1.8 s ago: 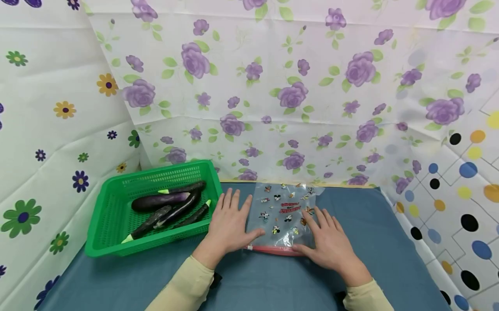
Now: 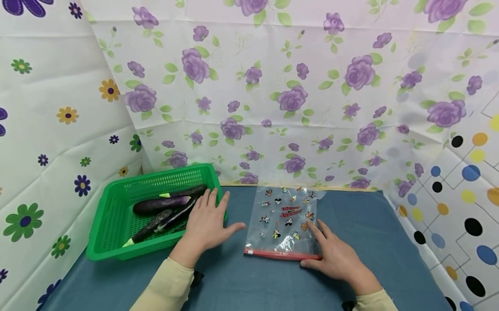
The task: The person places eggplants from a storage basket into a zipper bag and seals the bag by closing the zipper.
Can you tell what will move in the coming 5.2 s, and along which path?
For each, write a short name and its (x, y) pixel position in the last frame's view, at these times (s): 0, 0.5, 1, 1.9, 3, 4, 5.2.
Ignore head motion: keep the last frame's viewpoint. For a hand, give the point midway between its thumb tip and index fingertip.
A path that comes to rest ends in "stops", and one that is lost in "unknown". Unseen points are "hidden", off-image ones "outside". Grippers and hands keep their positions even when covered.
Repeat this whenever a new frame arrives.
left hand: (234, 206) (225, 201) (215, 199) (198, 197) (186, 196) (185, 206) (182, 216)

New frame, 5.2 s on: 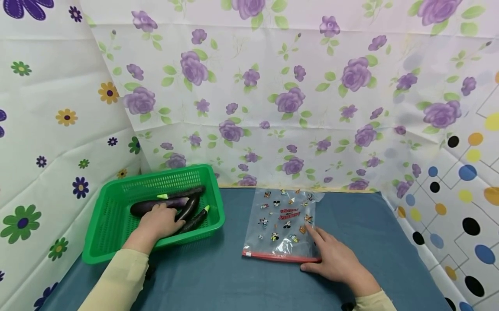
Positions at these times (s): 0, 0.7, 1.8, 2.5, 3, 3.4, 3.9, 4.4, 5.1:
slender dark purple eggplant: (182, 214) (181, 214) (179, 209) (176, 202) (181, 200) (193, 196) (198, 195) (204, 194) (208, 194)
left hand: (180, 217) (180, 217) (179, 212) (180, 206) (186, 202) (195, 199) (201, 197) (208, 196) (211, 197)

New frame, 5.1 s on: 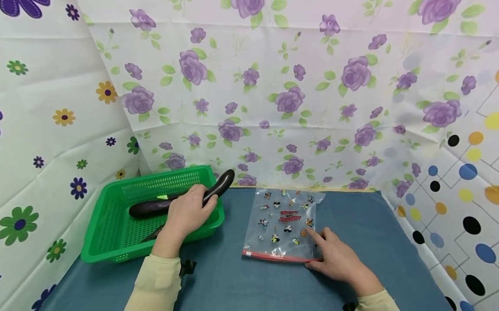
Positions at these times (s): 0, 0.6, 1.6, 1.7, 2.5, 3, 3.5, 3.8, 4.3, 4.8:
slender dark purple eggplant: (208, 194) (215, 197) (220, 199) (221, 199) (230, 206) (232, 206) (242, 213) (248, 218) (255, 226) (261, 232)
left hand: (211, 197) (217, 200) (221, 202) (222, 203) (230, 208) (231, 209) (240, 215) (246, 220) (253, 228) (257, 234)
right hand: (299, 243) (298, 243) (304, 253) unknown

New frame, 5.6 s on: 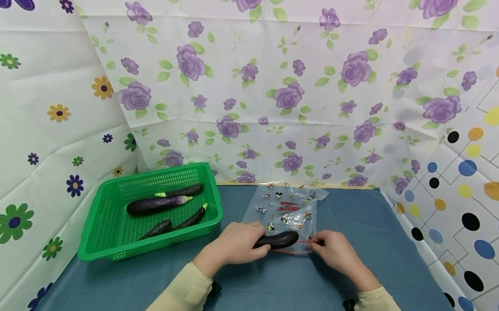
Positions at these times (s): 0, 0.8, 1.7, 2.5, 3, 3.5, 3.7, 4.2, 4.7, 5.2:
slender dark purple eggplant: (265, 240) (268, 249) (264, 246) (261, 240) (261, 239) (261, 237) (262, 236) (265, 235) (267, 230) (268, 228)
left hand: (262, 243) (268, 248) (261, 245) (259, 240) (258, 240) (254, 243) (253, 241) (251, 238) (252, 243) (254, 244)

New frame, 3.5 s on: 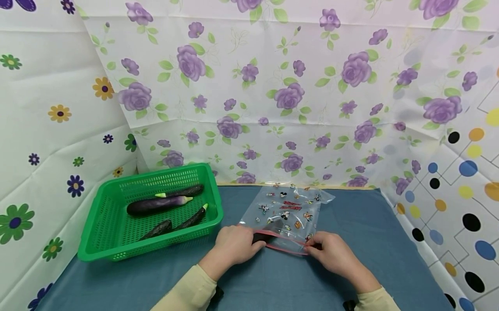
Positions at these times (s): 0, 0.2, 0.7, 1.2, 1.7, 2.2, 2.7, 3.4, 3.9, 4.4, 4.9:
slender dark purple eggplant: (261, 238) (262, 237) (265, 236) (267, 231) (269, 228) (269, 228) (272, 227) (273, 224) (275, 221) stops

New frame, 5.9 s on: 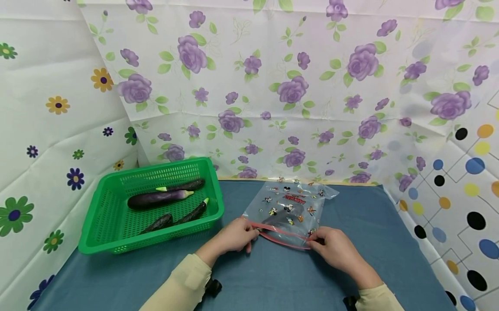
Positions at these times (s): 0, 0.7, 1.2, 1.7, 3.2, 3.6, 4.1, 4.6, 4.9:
left hand: (252, 236) (255, 226) (248, 210) (235, 199) (203, 186) (195, 187) (188, 189) (185, 198) (187, 198)

